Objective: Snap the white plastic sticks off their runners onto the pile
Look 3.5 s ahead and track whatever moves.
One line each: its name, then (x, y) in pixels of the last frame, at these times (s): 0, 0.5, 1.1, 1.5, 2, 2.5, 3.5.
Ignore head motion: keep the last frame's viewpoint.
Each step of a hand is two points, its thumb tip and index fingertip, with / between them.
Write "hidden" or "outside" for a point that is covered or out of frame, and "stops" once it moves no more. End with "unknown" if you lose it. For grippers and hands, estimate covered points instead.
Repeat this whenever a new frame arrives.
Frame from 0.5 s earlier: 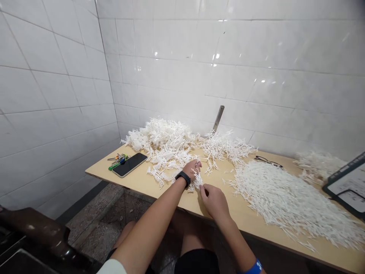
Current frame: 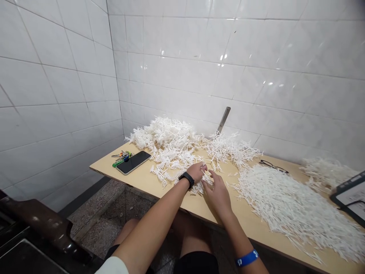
small bunch of white plastic sticks: hidden hidden hidden hidden (218, 187) (214, 183) (217, 199)
right hand: (206, 180)/(209, 173) (206, 184)/(210, 195) (221, 183)/(222, 174) (207, 180)/(210, 186) (215, 188)/(214, 190) (211, 183)/(209, 185) (216, 203)/(218, 218)

